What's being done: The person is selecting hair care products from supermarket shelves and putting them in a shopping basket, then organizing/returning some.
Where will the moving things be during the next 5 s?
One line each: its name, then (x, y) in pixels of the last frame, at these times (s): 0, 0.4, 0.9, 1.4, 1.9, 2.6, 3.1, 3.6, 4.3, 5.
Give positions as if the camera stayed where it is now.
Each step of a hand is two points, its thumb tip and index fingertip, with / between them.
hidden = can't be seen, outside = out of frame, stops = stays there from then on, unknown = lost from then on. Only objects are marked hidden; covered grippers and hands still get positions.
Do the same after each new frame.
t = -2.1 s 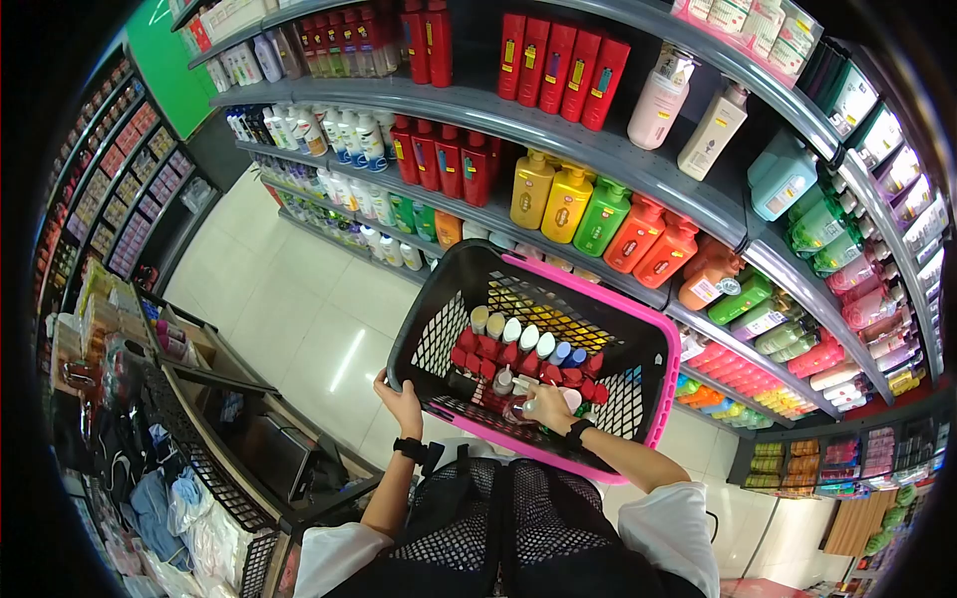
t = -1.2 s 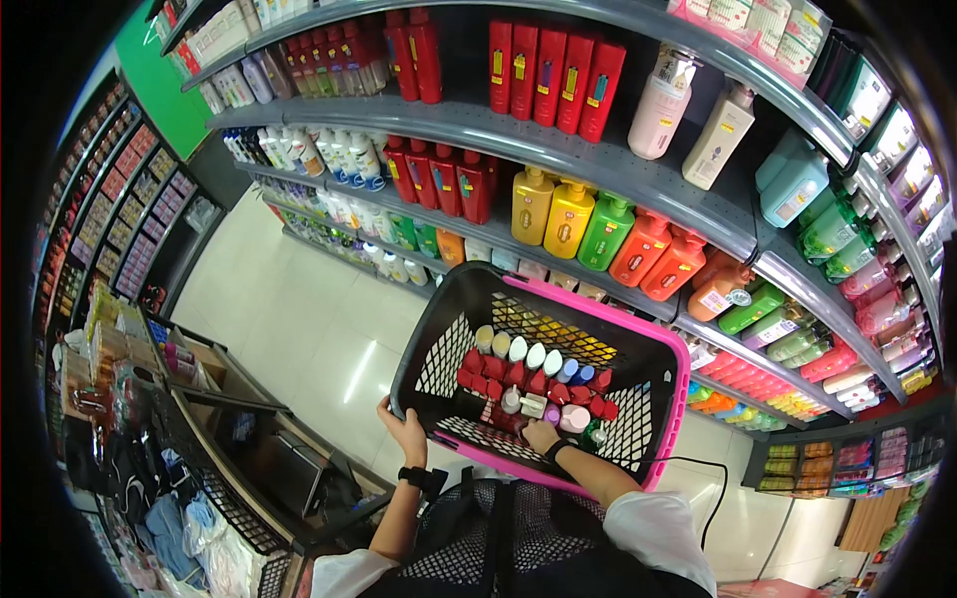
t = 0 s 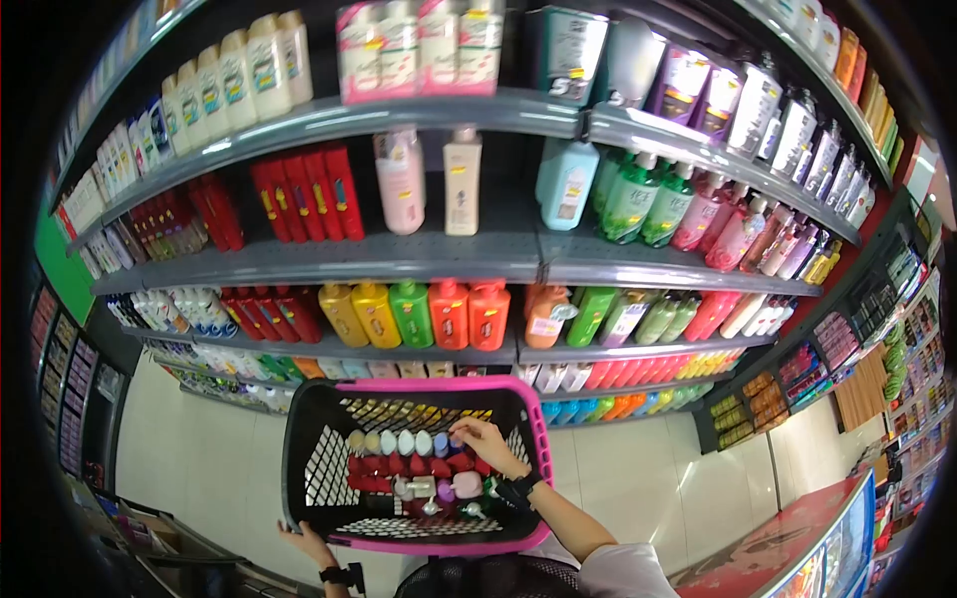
black shopping basket with pink rim: (416, 463) (417, 466) (425, 469) (429, 470) (427, 468) (411, 473) (387, 472) stops
pink pump bottle: (736, 236) (736, 236) (736, 236) (740, 243) (726, 269) (411, 515) (390, 510) stops
left hand: (299, 519)/(277, 515) (364, 531)/(338, 538) (399, 532)/(370, 542) (404, 535)/(374, 545) (400, 534)/(370, 544) (376, 534)/(355, 540) (341, 524)/(330, 533) (347, 527)/(347, 535) (351, 530)/(349, 538) (351, 529)/(338, 537)
right hand: (458, 428)/(452, 425) (628, 355)/(625, 351) (766, 210)/(776, 203) (762, 213)/(770, 196) (754, 275)/(762, 263) (414, 510)/(424, 489) (384, 507)/(387, 494) (393, 504)/(393, 501) (392, 508)/(375, 494) (384, 504)/(384, 499)

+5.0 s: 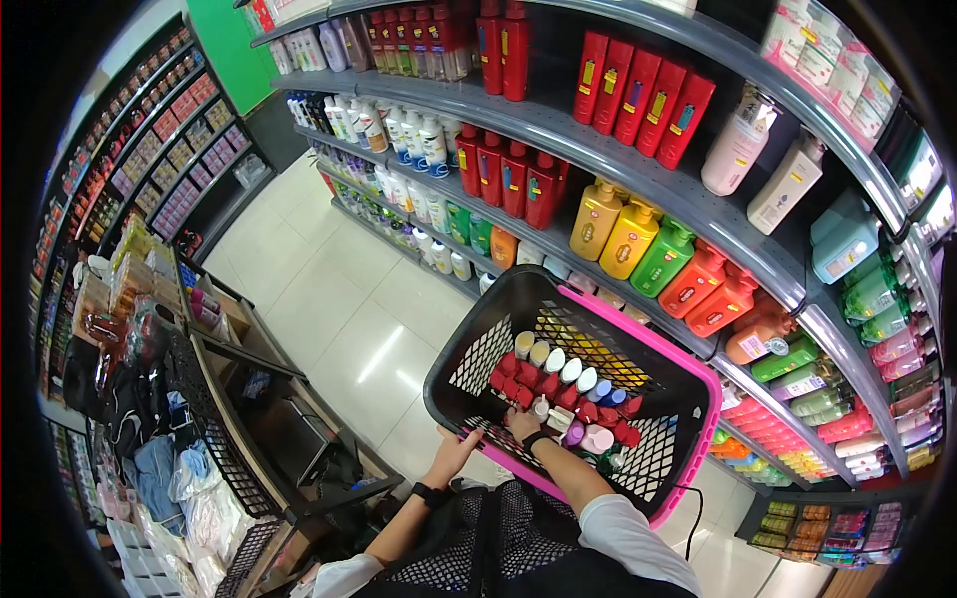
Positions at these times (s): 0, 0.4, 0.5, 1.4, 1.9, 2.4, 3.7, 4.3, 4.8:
red bottle with translucent cap: (922, 410) (922, 410) (922, 410) (922, 410) (922, 410) (915, 403) (657, 472) (553, 427) (493, 396)
left hand: (478, 428)/(450, 424) (478, 425)/(472, 430) (475, 423)/(467, 429) (662, 517)/(649, 496) (669, 511)/(646, 500) (665, 506)/(639, 487) (646, 486)/(636, 441) (505, 404)/(488, 357) (442, 375)/(436, 348)
right hand: (510, 414)/(512, 408) (521, 429)/(521, 415) (533, 419)/(531, 410) (707, 481)/(705, 477) (823, 459)/(828, 450) unknown

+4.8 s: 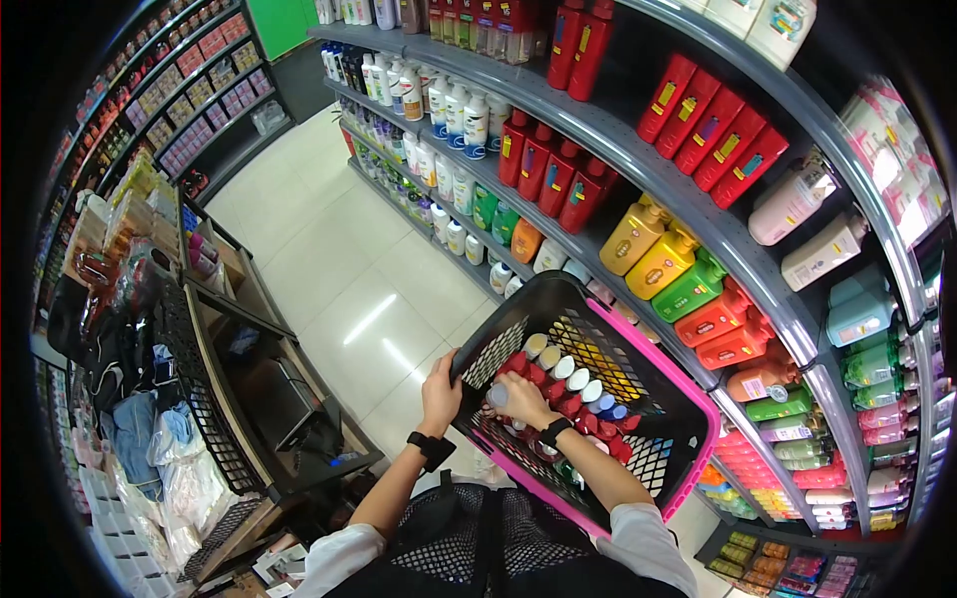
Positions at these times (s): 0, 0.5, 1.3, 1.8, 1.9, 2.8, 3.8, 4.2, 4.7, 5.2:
black shopping basket with pink rim: (580, 407) (579, 403) (580, 409) (581, 408) (588, 412) (597, 416) (587, 407) (585, 423) (589, 428) (592, 433)
right hand: (498, 405)/(499, 378) (488, 402)/(483, 391) (630, 397)/(632, 389) (710, 458)/(711, 453) (710, 466)/(711, 461) (681, 493)/(685, 488) (680, 492)/(680, 491) stops

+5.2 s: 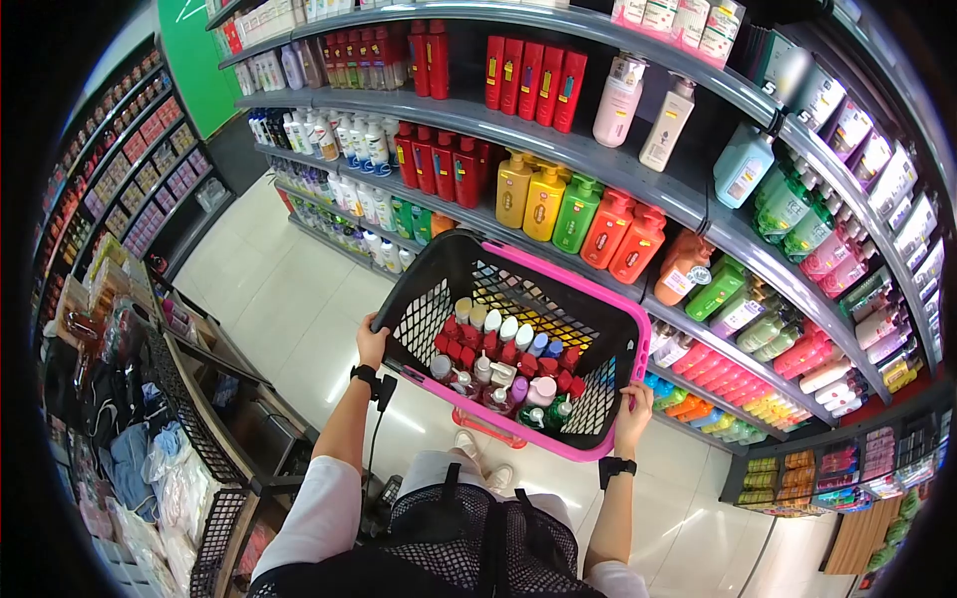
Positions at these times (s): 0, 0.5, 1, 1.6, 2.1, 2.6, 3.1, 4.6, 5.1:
black shopping basket with pink rim: (511, 345) (510, 344) (505, 343) (493, 307) (502, 321) (516, 343) (498, 327) stops
white Pantene bottle with gold cap: (464, 309) (464, 309) (464, 309) (464, 299) (465, 289) (340, 216) (282, 193) (199, 153) (187, 161)
left hand: (385, 326)/(378, 310) (385, 327)/(378, 310) (385, 327)/(379, 312) (392, 337)/(391, 331) (401, 349)/(395, 339) (399, 327)/(409, 324) (278, 220)/(281, 209) (189, 165)/(204, 161) (179, 168)/(196, 167)
right hand: (627, 391)/(626, 389) (626, 391)/(625, 387) (572, 367)/(577, 354) (459, 316)/(472, 304) (453, 292)/(466, 273) (360, 180)/(396, 164) (300, 157)/(304, 155) (198, 153)/(208, 157) (188, 112)/(177, 109)

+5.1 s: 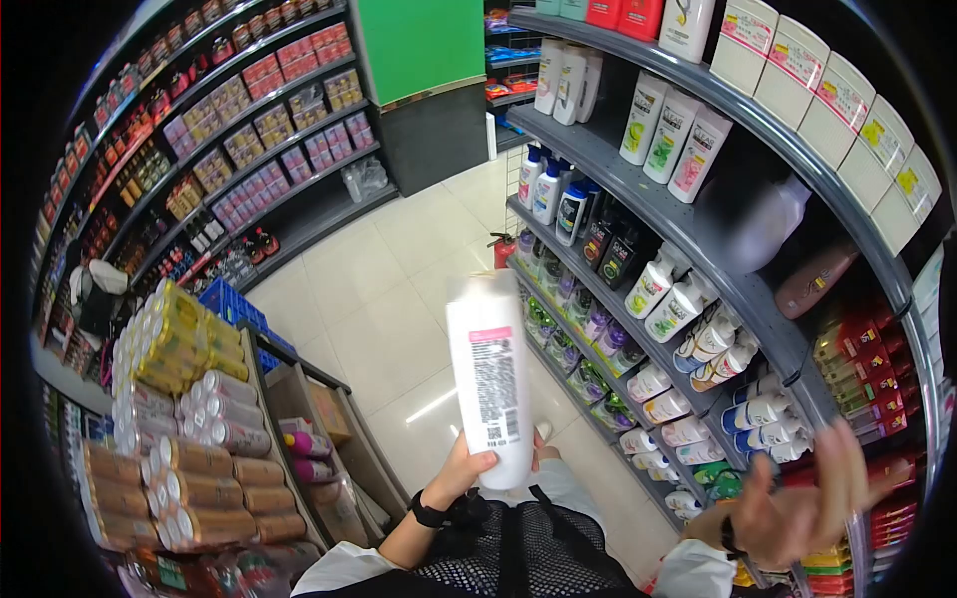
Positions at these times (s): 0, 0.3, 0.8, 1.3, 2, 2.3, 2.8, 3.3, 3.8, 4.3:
white Pantene bottle with gold cap: (492, 378) (493, 280) (488, 148) (511, 91) (518, 63) (524, 73) (540, 78) (534, 76) (528, 75) (525, 115)
left hand: (495, 455)/(529, 417) (491, 326)/(529, 318) (516, 180)/(504, 168) (529, 116)/(515, 102) (536, 86)/(520, 73) (542, 95)/(520, 76) (550, 94)/(526, 74) (540, 92)/(523, 80) (531, 92)/(517, 83) (541, 131)/(538, 103)
right hand: (769, 460)/(799, 496) (733, 461)/(788, 492) (736, 197)/(737, 167) (683, 109)/(701, 113) (607, 77)/(608, 78) (611, 105)/(620, 103) (561, 81)/(573, 60) (537, 69)/(546, 45) (586, 112)/(589, 95) (519, 105)/(549, 76)

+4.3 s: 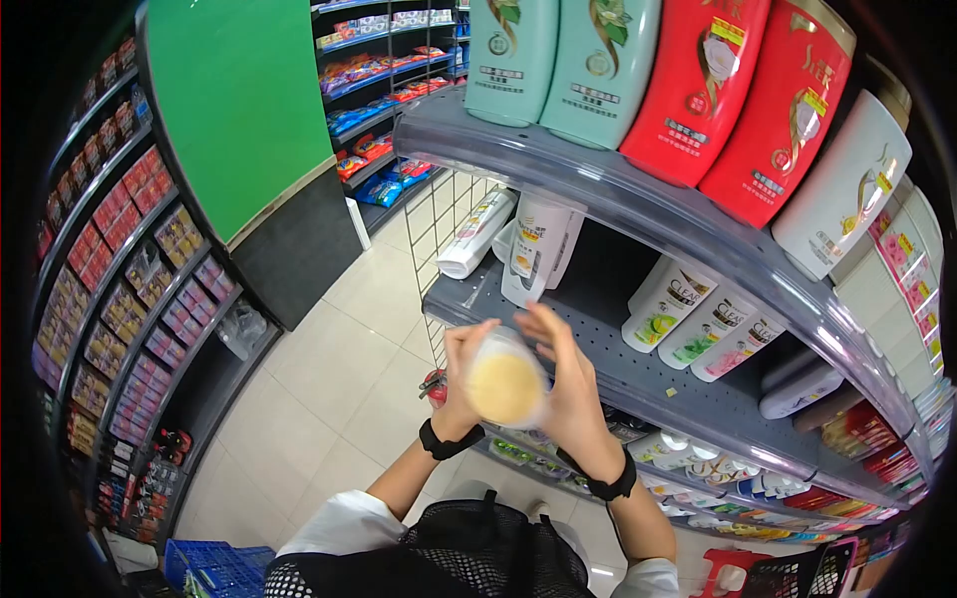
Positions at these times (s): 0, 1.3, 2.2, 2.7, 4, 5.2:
white Pantene bottle with gold cap: (504, 381) (601, 480) (608, 489) (590, 495) (422, 394) (454, 257)
left hand: (521, 370)/(505, 325) (487, 257)/(466, 228) (497, 246)/(462, 208) (499, 261)/(462, 213) (469, 340)/(437, 300) (494, 283)/(443, 245)
right hand: (499, 382)/(541, 298) (552, 481)/(585, 442) (561, 487)/(603, 449) (545, 490)/(598, 456) (430, 387)/(420, 340) (460, 289)/(487, 258)

